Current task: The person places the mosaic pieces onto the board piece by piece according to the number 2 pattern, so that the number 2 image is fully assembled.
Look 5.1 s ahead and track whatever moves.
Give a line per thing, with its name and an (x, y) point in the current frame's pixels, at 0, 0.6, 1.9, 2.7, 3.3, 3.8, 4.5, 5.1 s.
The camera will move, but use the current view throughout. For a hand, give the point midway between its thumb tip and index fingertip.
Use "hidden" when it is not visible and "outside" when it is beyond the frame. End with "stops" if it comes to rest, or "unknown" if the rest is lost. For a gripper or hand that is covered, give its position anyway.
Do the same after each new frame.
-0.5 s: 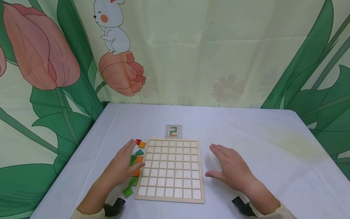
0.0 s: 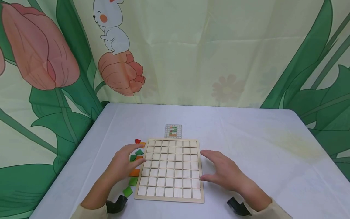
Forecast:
orange square tile: (143, 144) (143, 144) (143, 144) (142, 145) (142, 144) (151, 143) (158, 147) (161, 149)
left hand: (146, 153) (144, 147) (145, 144) (145, 145) (145, 144) (153, 145) (161, 148) (165, 149)

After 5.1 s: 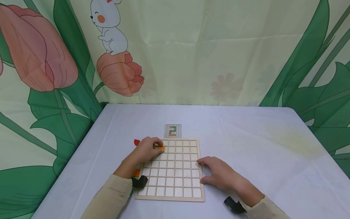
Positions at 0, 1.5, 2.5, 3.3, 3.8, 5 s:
left hand: (165, 149) (168, 150) (159, 145) (143, 146) (141, 156) (142, 160)

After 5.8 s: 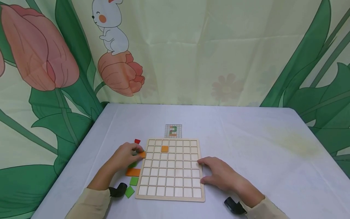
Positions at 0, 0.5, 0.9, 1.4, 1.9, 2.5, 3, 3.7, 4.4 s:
orange square tile: (142, 155) (150, 152) (156, 151) (162, 150) (168, 149) (170, 150) stops
left hand: (145, 155) (153, 153) (159, 151) (166, 151) (171, 150) (173, 151) stops

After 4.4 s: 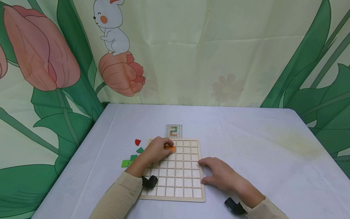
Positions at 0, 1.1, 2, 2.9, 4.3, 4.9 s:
left hand: (176, 150) (168, 148) (145, 144) (142, 142) (142, 143) (144, 140)

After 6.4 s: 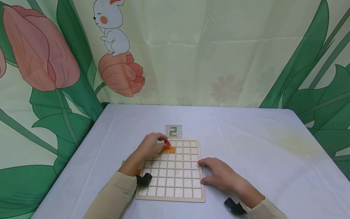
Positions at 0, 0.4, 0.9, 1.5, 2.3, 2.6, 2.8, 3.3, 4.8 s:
red quarter-circle tile: (167, 143) (172, 145) (177, 146) (179, 149) stops
left hand: (170, 144) (174, 145) (179, 146) (182, 149) (182, 151) (182, 151) (182, 152) (181, 149) (143, 147)

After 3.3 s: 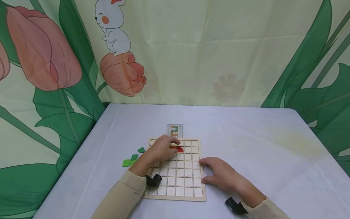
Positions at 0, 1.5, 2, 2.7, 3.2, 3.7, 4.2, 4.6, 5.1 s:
light green square tile: (132, 162) (132, 162) (132, 162) (134, 163) (135, 161) (136, 161) (139, 158) (149, 156) (165, 154)
left hand: (182, 148) (144, 147) (137, 157) (137, 163) (138, 161) (138, 163) (141, 160) (152, 158) (168, 155)

